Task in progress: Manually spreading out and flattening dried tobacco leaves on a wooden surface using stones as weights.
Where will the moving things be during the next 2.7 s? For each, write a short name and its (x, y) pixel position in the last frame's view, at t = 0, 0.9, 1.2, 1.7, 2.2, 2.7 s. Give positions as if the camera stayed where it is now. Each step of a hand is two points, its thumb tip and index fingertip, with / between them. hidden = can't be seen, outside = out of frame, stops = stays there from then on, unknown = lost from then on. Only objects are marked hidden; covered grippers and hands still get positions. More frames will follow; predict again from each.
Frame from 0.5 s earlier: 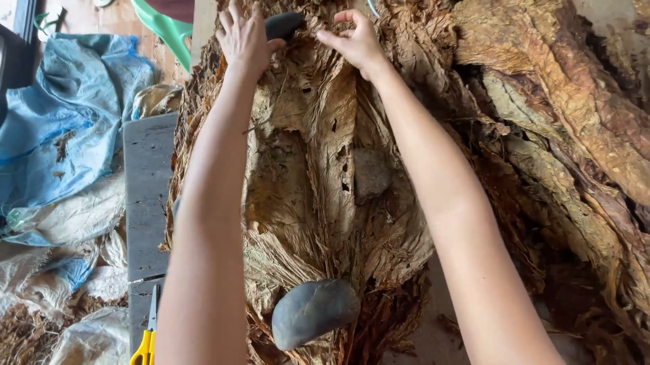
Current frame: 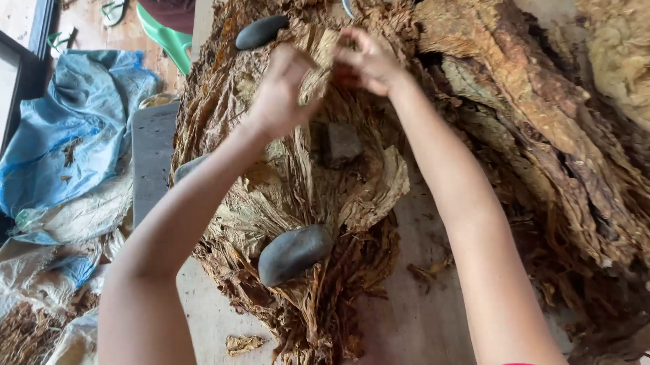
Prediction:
small angular gray stone: (342, 143) (325, 52) (344, 67) (335, 73) stops
broad pale tan tobacco leaf: (300, 167) (312, 157) (314, 164) (288, 156) (289, 161) (281, 160)
left hand: (320, 84)/(321, 68) (336, 45)/(331, 50) (359, 82)/(339, 59) (347, 170)/(340, 174) (205, 101)/(204, 107) (199, 94)/(198, 100)
right hand: (333, 49)/(336, 30) (348, 115)/(353, 81) (363, 113)/(365, 95) (363, 126)/(361, 114) (283, 134)/(258, 122) (266, 144)/(242, 145)

